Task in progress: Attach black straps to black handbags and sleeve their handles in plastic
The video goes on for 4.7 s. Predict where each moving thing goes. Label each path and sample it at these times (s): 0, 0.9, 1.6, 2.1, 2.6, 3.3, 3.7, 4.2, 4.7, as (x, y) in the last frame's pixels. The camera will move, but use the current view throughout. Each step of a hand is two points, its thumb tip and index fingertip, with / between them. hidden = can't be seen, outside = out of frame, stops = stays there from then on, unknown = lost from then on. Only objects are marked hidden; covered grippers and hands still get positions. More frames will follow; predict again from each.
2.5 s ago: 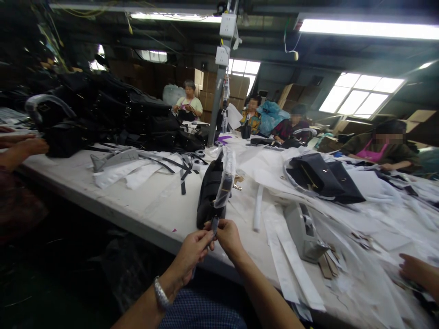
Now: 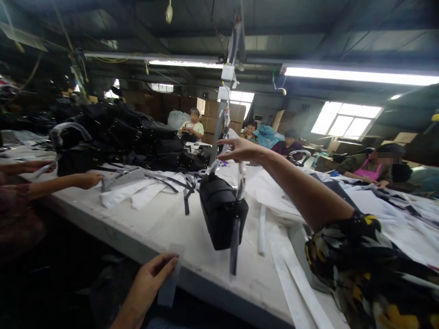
black handbag with wrapped handle: (223, 210) (219, 228) (213, 235) (211, 231) (213, 231) (217, 225) (214, 224) (211, 225) (209, 227)
short clear plastic sleeve: (169, 277) (205, 289) (181, 306) (169, 324) (180, 311) (205, 278) (202, 283) (203, 277) (206, 262)
left hand: (178, 260)/(179, 256) (210, 275)/(210, 273) (184, 298)/(188, 295) (173, 323)/(175, 322) (183, 308)/(186, 302) (210, 248)/(212, 247) (203, 255)/(205, 253) (203, 256)/(203, 253) (203, 270)/(211, 263)
right hand: (218, 153)/(219, 149) (241, 214)/(237, 201) (202, 273)/(206, 286) (199, 265)/(192, 268) (197, 270)/(191, 273) (216, 254)/(213, 254) (210, 248)/(209, 257) (207, 247)/(208, 258) (208, 246)/(208, 265)

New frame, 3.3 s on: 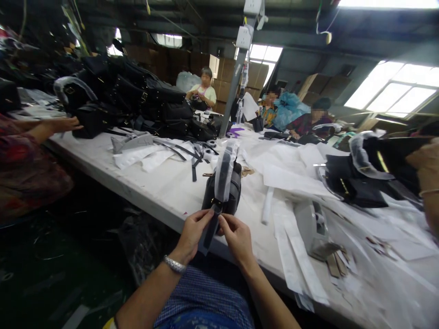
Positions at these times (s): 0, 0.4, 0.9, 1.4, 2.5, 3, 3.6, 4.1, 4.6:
short clear plastic sleeve: (208, 236) (205, 239) (206, 234) (209, 223) hidden hidden (208, 224) (206, 229) (205, 230)
piece of clear tape: hidden hidden hidden hidden hidden (341, 241) (294, 240) (209, 223) hidden
left hand: (214, 212)/(216, 211) (207, 217)/(209, 215) (207, 218)/(207, 215) (206, 229)/(214, 225) unknown
right hand: (220, 217)/(216, 218) (214, 212)/(213, 220) (211, 210)/(212, 220) (212, 210)/(211, 225) (317, 220)/(315, 219) (348, 231)/(337, 235) (296, 248)/(288, 250) (207, 220)/(208, 235) (211, 229)/(208, 235)

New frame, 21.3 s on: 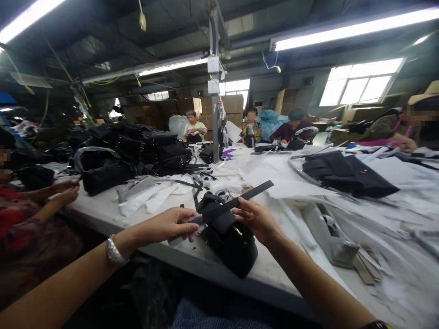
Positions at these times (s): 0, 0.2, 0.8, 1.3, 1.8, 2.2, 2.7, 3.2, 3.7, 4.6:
black strap with plastic wrap: (200, 219) (197, 254) (194, 282) (202, 260) (199, 260) (197, 261) (198, 256) (200, 257) (203, 267) (207, 237)
left hand: (201, 228)/(202, 230) (198, 265)/(189, 276) (196, 288)/(199, 293) (182, 268)/(207, 263) (182, 264)/(202, 258) (181, 262)/(201, 257) (181, 263)/(197, 256) (187, 269)/(201, 256) (234, 253)/(235, 264) (246, 223)/(240, 226)
right hand: (239, 199)/(239, 202) (253, 220)/(250, 222) (271, 254)/(265, 252) (286, 270)/(278, 260) (271, 278)/(265, 266) (280, 265)/(265, 266) (277, 267)/(268, 265) (279, 264)/(270, 263) (262, 255)/(252, 254) (249, 236)/(252, 226)

